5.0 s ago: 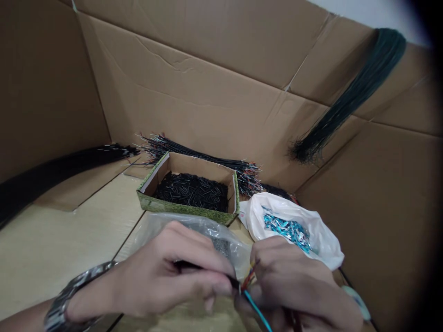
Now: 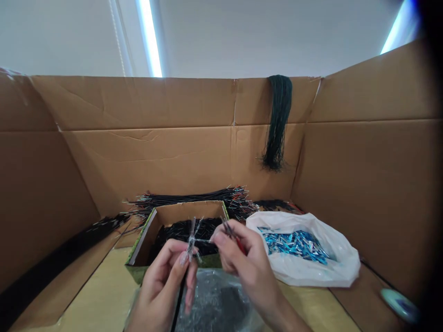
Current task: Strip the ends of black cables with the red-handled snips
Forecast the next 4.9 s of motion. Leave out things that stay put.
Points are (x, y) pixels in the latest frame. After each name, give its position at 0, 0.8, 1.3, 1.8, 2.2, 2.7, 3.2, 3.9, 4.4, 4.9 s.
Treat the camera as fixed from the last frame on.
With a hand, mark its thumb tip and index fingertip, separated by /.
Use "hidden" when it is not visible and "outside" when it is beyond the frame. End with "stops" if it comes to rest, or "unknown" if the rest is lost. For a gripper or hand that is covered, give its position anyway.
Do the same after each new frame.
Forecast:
red-handled snips: (234, 238) (226, 245) (253, 253) (238, 284) (225, 278) (229, 285) (221, 301) (249, 305) (236, 306) (223, 307)
black cable: (186, 267) (205, 290) (191, 268) (194, 288) (189, 331) (190, 323) outside (202, 304) (209, 306) (201, 308)
left hand: (190, 252)/(195, 264) (198, 290)/(197, 304) (196, 266)/(195, 277) (194, 291)/(196, 305) (187, 323)/outside (189, 312)/(190, 320) (184, 329)/outside (208, 316)/(200, 324) (212, 321)/outside (202, 326)/outside
right hand: (212, 234)/(211, 247) (208, 262)/(212, 274) (223, 248)/(219, 239) (199, 286)/(207, 294) (204, 307)/(215, 308) (206, 298)/(209, 302) outside (240, 316)/(234, 301) (231, 315)/(232, 324) (221, 316)/(223, 324)

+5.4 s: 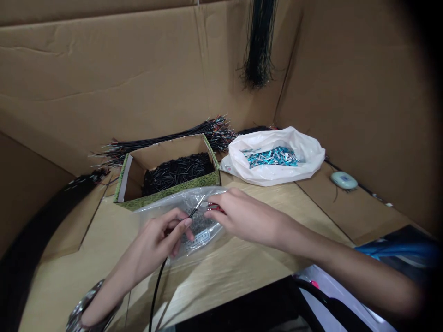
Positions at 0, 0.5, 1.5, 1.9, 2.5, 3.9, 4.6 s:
red-handled snips: (214, 207) (215, 207) (221, 210) (208, 215) (223, 210) (221, 199) (223, 210)
black cable: (191, 215) (189, 216) (197, 215) (197, 214) (191, 214) (164, 213) (181, 215)
left hand: (193, 224)/(192, 234) (191, 222)/(189, 236) (199, 221)/(196, 234) (197, 219)/(190, 238) (196, 218)/(189, 240) (169, 217)/(170, 224) (183, 220)/(188, 230)
right hand: (208, 212)/(214, 220) (209, 212)/(216, 220) (214, 214)/(222, 223) (214, 220)/(209, 226) (217, 216)/(226, 225) (224, 203)/(222, 207) (216, 214)/(224, 222)

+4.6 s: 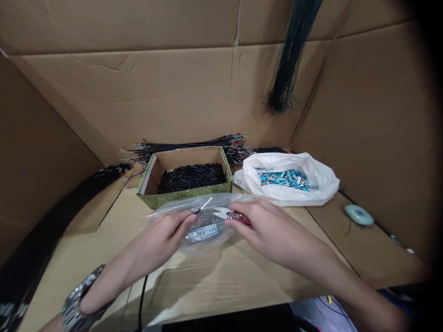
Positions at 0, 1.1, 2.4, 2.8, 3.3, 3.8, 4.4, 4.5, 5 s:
red-handled snips: (234, 217) (213, 221) (233, 209) (224, 216) (220, 218) (226, 210) (230, 216) (230, 216) (216, 213)
black cable: (195, 214) (204, 221) (192, 209) (197, 209) (200, 215) (196, 208) (200, 212) stops
left hand: (198, 218)/(198, 229) (202, 228)/(203, 238) (192, 215)/(189, 222) (195, 216)/(196, 227) (197, 223)/(197, 235) (196, 212)/(193, 229) (203, 217)/(202, 227) (203, 218)/(204, 219) (201, 219)/(202, 220)
right hand: (228, 219)/(234, 228) (221, 231)/(217, 239) (227, 213)/(225, 214) (222, 220)/(225, 228) (217, 219)/(220, 228) (223, 211)/(224, 217) (225, 218)/(228, 224) (225, 218)/(229, 226) (221, 220)/(218, 229)

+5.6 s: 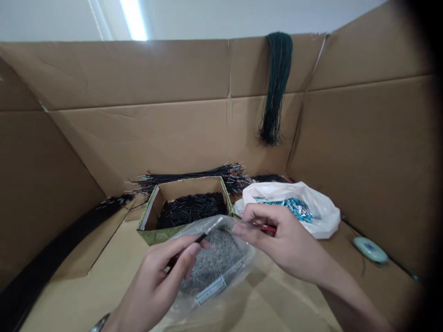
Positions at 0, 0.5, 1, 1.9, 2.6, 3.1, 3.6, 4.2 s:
red-handled snips: (263, 229) (247, 219) (237, 215) (241, 240) (244, 241) (244, 240) (240, 231) (229, 245)
black cable: (198, 241) (204, 230) (200, 225) (202, 240) hidden hidden (207, 241) (206, 241)
left hand: (198, 246)/(208, 250) (200, 241)/(210, 224) (198, 231)/(207, 221) (194, 248)/(205, 242) unknown
right hand: (228, 229)/(250, 240) (217, 221)/(229, 245) (218, 218)/(220, 230) (237, 238)/(224, 224) (243, 239)/(226, 223) (239, 238)/(224, 222) (226, 239)/(221, 237) (229, 245)/(219, 231)

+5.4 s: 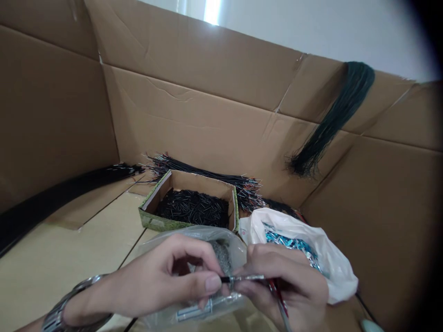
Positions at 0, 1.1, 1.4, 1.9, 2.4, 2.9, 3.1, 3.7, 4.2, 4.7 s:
red-handled snips: (278, 297) (270, 219) (298, 233) (292, 235) (256, 249) (266, 263) (274, 270) (290, 299) (260, 310) (285, 274)
black cable: (223, 279) (214, 249) (212, 243) (207, 237) (210, 242) (214, 248) (218, 256) (221, 299) (214, 252) (213, 244)
right hand: (238, 280)/(236, 284) (253, 210)/(263, 228) (285, 223)/(287, 233) (284, 232)/(290, 235) (225, 236)/(238, 257) (232, 244)/(230, 256) (240, 254)/(231, 259) (242, 315)/(230, 297) (232, 261)/(223, 252) (244, 252)/(237, 261)

